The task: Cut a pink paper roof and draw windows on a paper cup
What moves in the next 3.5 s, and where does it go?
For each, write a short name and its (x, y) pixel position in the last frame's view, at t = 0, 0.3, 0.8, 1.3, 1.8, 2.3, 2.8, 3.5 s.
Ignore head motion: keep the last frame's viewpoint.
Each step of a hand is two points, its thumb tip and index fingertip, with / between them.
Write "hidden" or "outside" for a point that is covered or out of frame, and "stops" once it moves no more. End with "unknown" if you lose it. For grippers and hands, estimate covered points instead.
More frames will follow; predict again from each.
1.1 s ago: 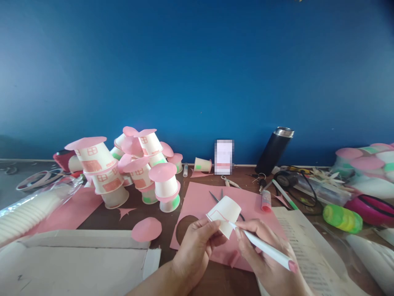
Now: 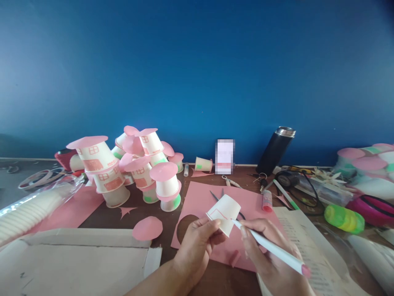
white marker with pink end: (270, 247) (266, 245) (266, 244) (264, 244) (264, 243) (264, 244) (264, 245) (261, 249)
right hand: (243, 232)/(242, 227) (243, 234)/(240, 229) (241, 234)/(239, 230) (241, 234)/(239, 229) (241, 234)/(239, 230) (240, 233)/(239, 230) (240, 233)/(238, 231) (237, 237)/(235, 235)

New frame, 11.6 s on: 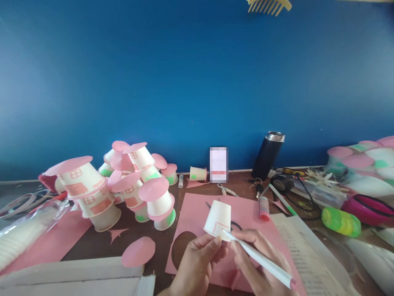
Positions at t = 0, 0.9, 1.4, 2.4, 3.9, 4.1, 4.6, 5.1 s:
left hand: (221, 238)/(226, 240) (226, 244)/(231, 253) (226, 243)/(231, 254) (226, 243)/(231, 252) (226, 243)/(231, 248) (228, 246)/(233, 243) (222, 241)/(230, 245) (222, 237)/(233, 242)
right hand: (236, 246)/(234, 237) (238, 245)/(236, 240) (237, 246)/(233, 240) (232, 247)/(231, 246) (237, 244)/(235, 245) (236, 246)/(234, 247) stops

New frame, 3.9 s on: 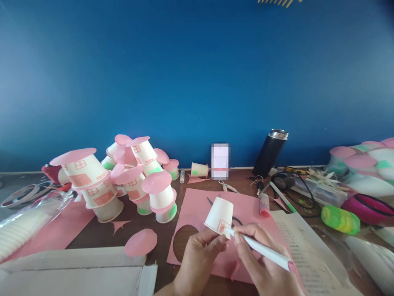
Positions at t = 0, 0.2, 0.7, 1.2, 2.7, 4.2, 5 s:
left hand: (228, 236)/(232, 241) (230, 239)/(234, 237) (224, 234)/(231, 238) (224, 230)/(235, 235) (219, 228)/(227, 232) (222, 231)/(232, 237) (218, 229)/(228, 231)

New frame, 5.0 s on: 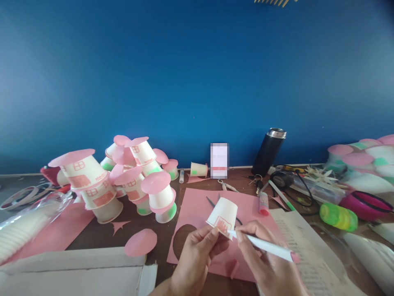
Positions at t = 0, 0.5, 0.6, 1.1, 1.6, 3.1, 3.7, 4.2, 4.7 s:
left hand: (217, 228)/(227, 230) (218, 227)/(227, 229) (217, 227)/(226, 228) (215, 225)/(223, 227) (212, 225)/(219, 226) stops

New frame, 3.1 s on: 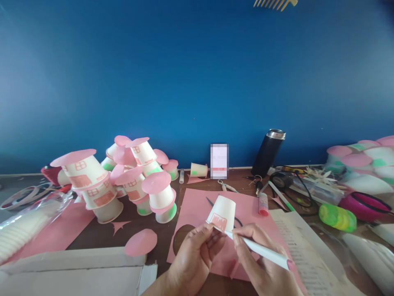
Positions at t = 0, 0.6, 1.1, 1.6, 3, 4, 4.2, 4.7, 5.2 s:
white marker with pink end: (257, 247) (262, 248) (265, 244) (264, 245) (264, 245) (262, 249) (260, 248) (260, 246) (266, 248)
right hand: (237, 238)/(235, 240) (241, 237)/(239, 238) (241, 233)/(240, 232) (240, 232)/(239, 233) (240, 234)/(240, 236) (238, 237)/(238, 243) (238, 238)/(238, 242) (238, 236)/(237, 237) (240, 236)/(239, 238)

